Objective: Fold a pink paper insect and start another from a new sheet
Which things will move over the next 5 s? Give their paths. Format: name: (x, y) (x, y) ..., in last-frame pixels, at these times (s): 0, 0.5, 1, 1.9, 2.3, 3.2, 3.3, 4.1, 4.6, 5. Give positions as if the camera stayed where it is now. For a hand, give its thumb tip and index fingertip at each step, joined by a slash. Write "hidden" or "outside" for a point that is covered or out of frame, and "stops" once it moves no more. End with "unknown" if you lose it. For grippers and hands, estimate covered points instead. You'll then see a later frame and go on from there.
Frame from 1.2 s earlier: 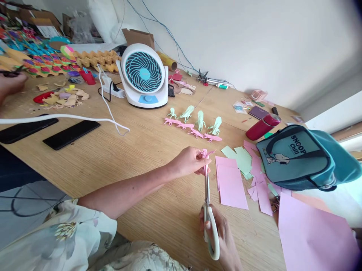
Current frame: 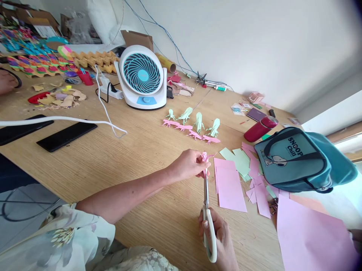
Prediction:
pink folded paper insect: (205, 160) (205, 160) (206, 160) (205, 163) (205, 163) (206, 165) (207, 165) (208, 167) stops
left hand: (211, 164)/(206, 168) (211, 165)/(206, 168) (211, 165)/(206, 168) (211, 168)/(208, 174) (211, 168)/(208, 174) (215, 171)/(208, 175) (217, 171)/(209, 175) (216, 167)/(208, 178) stops

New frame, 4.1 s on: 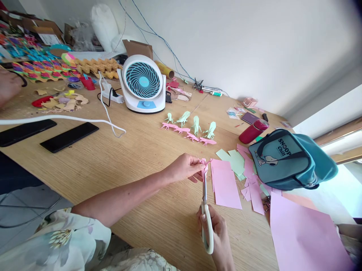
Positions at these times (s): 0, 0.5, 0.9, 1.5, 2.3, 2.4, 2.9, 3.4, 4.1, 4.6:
pink folded paper insect: (204, 165) (206, 165) (205, 165) (205, 166) (204, 165) (200, 163) (193, 162) (202, 168) (199, 169) (200, 177)
white-handled scissors: (205, 207) (206, 207) (205, 207) (205, 208) (204, 207) (201, 209) (246, 214) stops
left hand: (211, 165)/(204, 175) (212, 165)/(206, 176) (211, 163)/(206, 174) (210, 164)/(205, 175) (207, 160)/(203, 172) (204, 158)/(200, 170) (195, 160)/(193, 170) (204, 168)/(198, 178) (202, 167)/(196, 177) (203, 181)/(202, 182)
right hand: (201, 213)/(199, 223) (201, 214)/(199, 223) (200, 215)/(199, 222) (200, 214)/(198, 222) (198, 215)/(199, 225) (197, 217)/(199, 228) (243, 224)/(246, 223) (200, 191)/(201, 186) (208, 186)/(207, 194) (199, 184)/(199, 192)

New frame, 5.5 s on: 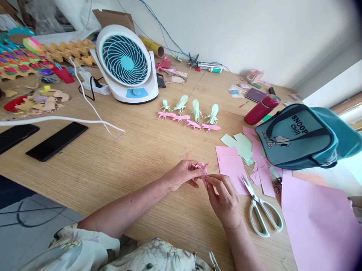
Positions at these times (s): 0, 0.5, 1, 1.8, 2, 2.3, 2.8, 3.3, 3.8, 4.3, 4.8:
left hand: (210, 172)/(205, 177) (212, 173)/(205, 178) (213, 173)/(208, 177) (214, 172)/(204, 176) (213, 173)/(204, 176) (214, 172)/(205, 177) (214, 173)/(206, 176) (213, 174)/(206, 176) (210, 177)/(206, 177) (204, 176)/(204, 177) (211, 178)/(207, 174)
right hand: (209, 182)/(205, 180) (210, 183)/(205, 180) (212, 183)/(206, 180) (210, 179)/(210, 177) (210, 178)/(209, 177) (210, 175)/(209, 177) stops

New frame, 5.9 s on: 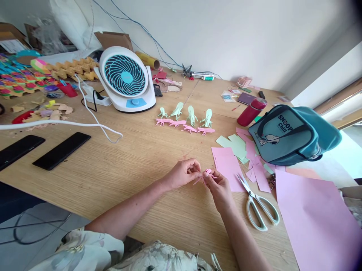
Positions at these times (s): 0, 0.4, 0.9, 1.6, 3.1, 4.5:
left hand: (204, 175)/(199, 173) (202, 174)/(204, 177) (203, 177)/(204, 182) (203, 178)/(205, 180) (207, 174)/(203, 174) (209, 178)/(205, 172)

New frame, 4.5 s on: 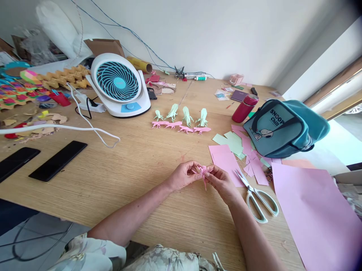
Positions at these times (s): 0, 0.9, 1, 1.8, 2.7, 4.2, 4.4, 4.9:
pink folded paper insect: (203, 172) (196, 169) (196, 170) (197, 173) (195, 170) (197, 170) stops
left hand: (207, 176)/(203, 171) (203, 172)/(199, 174) (204, 173)/(199, 175) (205, 177)/(197, 175) (203, 174)/(198, 174) (204, 175)/(198, 175) (204, 175)/(200, 173) (205, 175)/(200, 163)

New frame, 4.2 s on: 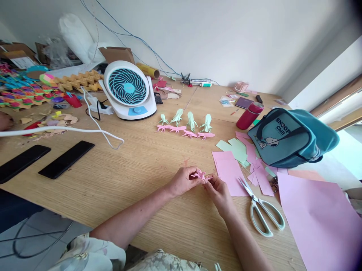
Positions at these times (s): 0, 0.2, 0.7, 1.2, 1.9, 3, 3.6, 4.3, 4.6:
pink folded paper insect: (200, 175) (201, 175) (202, 174) (208, 174) (205, 176) (200, 181) (200, 183) stops
left hand: (207, 182)/(201, 181) (207, 181)/(203, 179) (208, 182)/(203, 169) (199, 177)/(212, 177) (202, 178)/(207, 181) (207, 176)/(202, 179) (208, 180)/(206, 181) (210, 183)/(206, 184) (210, 183)/(206, 184)
right hand: (203, 181)/(203, 183) (204, 179)/(204, 182) (206, 177)/(206, 183) (210, 177)/(211, 183) (207, 178)/(207, 184) (207, 180)/(206, 180) (209, 181)/(208, 183) stops

